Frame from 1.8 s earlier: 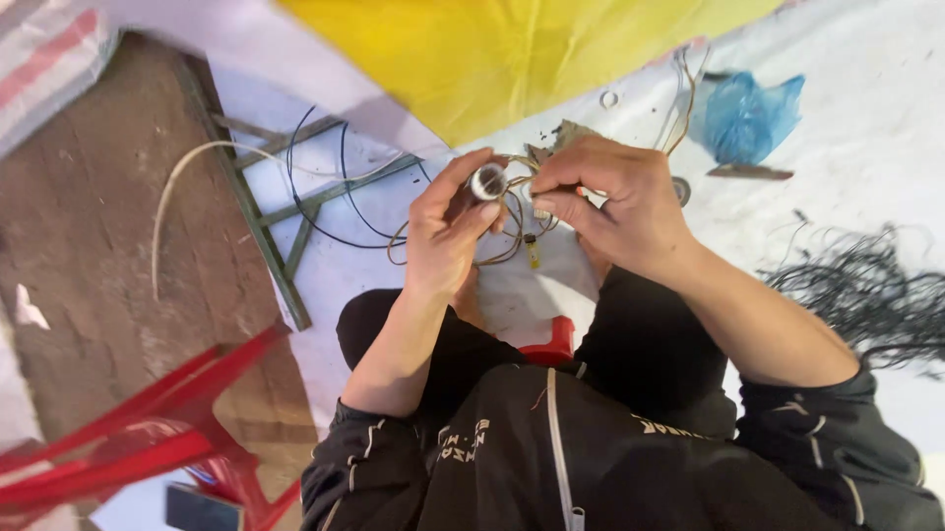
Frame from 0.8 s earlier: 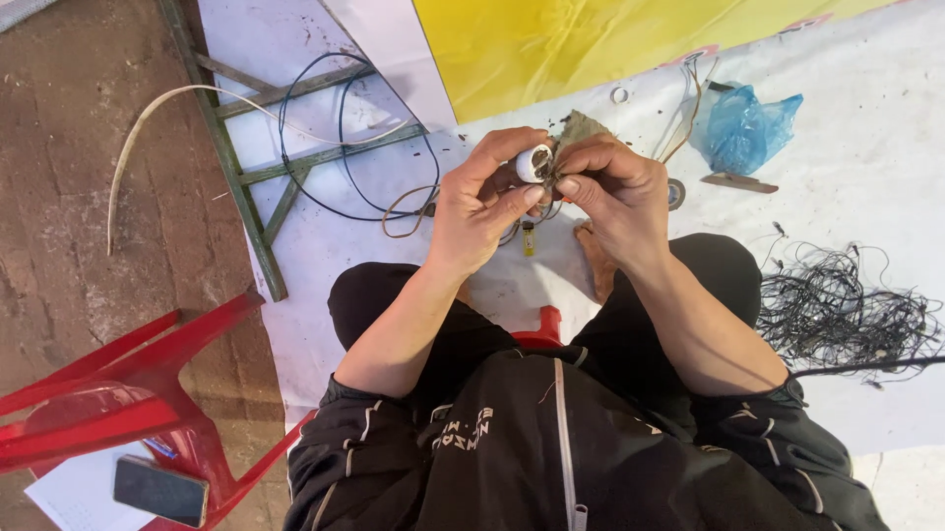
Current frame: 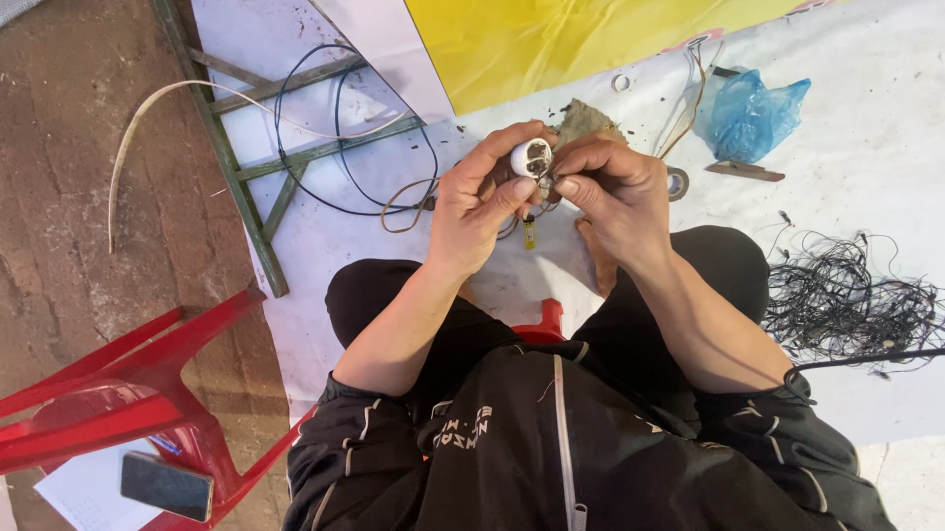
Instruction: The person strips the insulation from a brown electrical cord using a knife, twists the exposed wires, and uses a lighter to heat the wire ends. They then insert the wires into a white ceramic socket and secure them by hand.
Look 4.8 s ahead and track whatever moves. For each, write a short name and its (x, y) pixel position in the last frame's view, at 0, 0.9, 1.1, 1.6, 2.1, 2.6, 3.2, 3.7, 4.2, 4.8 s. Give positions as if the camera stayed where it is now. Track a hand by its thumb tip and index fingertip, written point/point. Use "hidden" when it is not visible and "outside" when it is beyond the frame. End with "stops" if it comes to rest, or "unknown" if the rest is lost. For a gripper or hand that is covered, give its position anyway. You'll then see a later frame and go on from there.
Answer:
white ceramic socket: (532, 158) (540, 170) (540, 173) (541, 181) (539, 191) (535, 191) (536, 186) (480, 146) (470, 148) (505, 167)
brown electrical cord: (549, 199) (554, 193) (554, 194) (557, 188) (556, 186) (555, 183) (556, 184) (513, 188) (521, 178) (550, 188)
left hand: (531, 182)/(535, 127) (547, 187)/(548, 136) (548, 186)/(549, 141) (544, 192)/(550, 150) (553, 200)/(559, 163) (550, 201)/(548, 159) (536, 203)/(541, 154) (464, 158)/(488, 116) (444, 161)/(481, 116) (487, 182)/(519, 140)
right hand: (555, 179)/(559, 170) (555, 187)/(564, 176) (555, 190)/(566, 179) (556, 194)/(568, 178) (551, 201)/(558, 192) (552, 202)/(554, 193) (551, 201)/(557, 187) (513, 202)/(526, 182) (532, 191)/(527, 178) (559, 199)/(562, 183)

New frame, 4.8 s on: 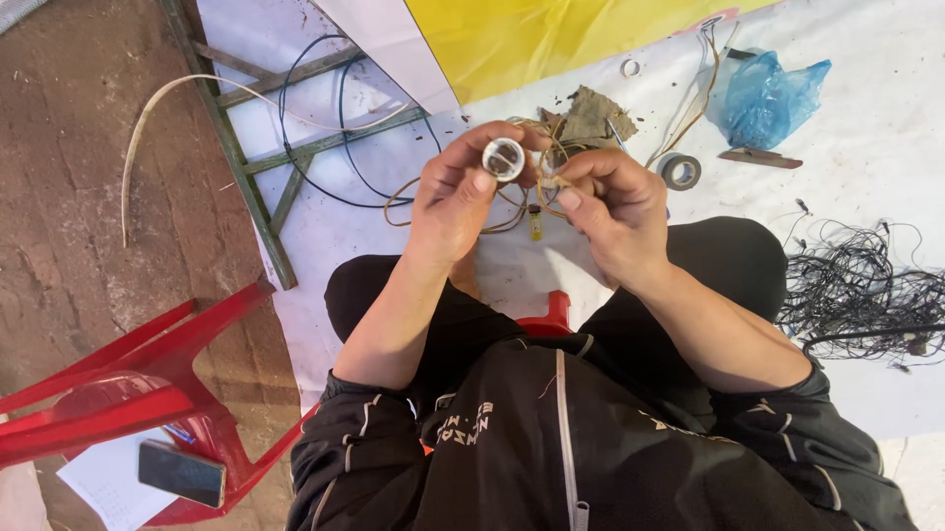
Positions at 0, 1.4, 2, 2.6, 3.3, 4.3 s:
white ceramic socket: (503, 159) (526, 183) stops
brown electrical cord: (552, 180) (576, 194) (577, 194) (571, 195) (573, 199) (570, 205)
left hand: (485, 175)/(518, 130) (530, 208)/(536, 154) (539, 206)/(530, 158) (537, 199)/(541, 172) (537, 208)/(545, 190) (535, 208)/(542, 193)
right hand: (561, 191)/(565, 174) (543, 204)/(551, 190) (548, 205)/(554, 192) (541, 202)/(547, 189) (552, 211)/(558, 196) (554, 213)/(556, 202)

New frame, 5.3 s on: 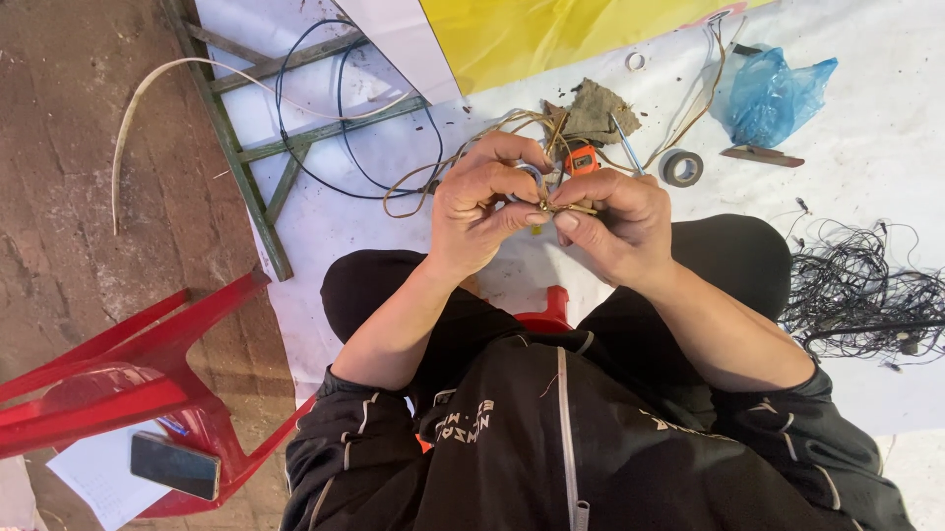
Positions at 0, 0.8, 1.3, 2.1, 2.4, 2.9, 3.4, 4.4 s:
brown electrical cord: (573, 208) (573, 204) (569, 201) (568, 197) (556, 197) (555, 194) (563, 204) (563, 204)
left hand: (549, 210)/(543, 193) (554, 207)/(554, 194) (538, 195)/(548, 192) (541, 193)/(551, 194) (536, 187)/(545, 186) (540, 190)/(549, 190) (551, 202)/(556, 205) (554, 203)/(555, 201)
right hand: (558, 217)/(556, 203) (557, 207)/(557, 197) (557, 208)/(550, 191) (555, 209)/(554, 181) (552, 203)/(560, 196) (557, 211)/(589, 204) (557, 211)/(567, 193) (557, 214)/(557, 191)

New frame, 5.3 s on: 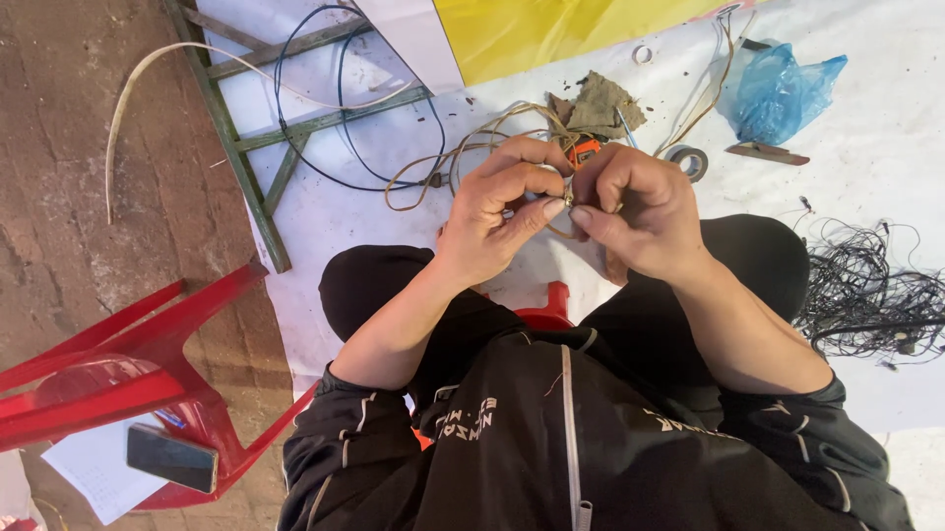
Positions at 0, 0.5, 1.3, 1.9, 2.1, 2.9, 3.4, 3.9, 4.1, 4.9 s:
left hand: (560, 195)/(566, 194) (566, 207)/(570, 206) (556, 190)/(563, 188) (547, 201)/(565, 195) (540, 202)/(566, 196) (555, 192)/(563, 188) (562, 191)/(566, 188) (552, 199)/(557, 197) (552, 191)/(558, 196) (550, 202)/(551, 195)
right hand: (571, 217)/(597, 214) (580, 218)/(567, 202) (567, 192)/(567, 183) (575, 192)/(572, 200) (576, 199)/(572, 203) (577, 185)/(574, 189) (576, 185)/(575, 192) (573, 188)/(574, 198) (572, 188)/(569, 184) (555, 211)/(559, 192)

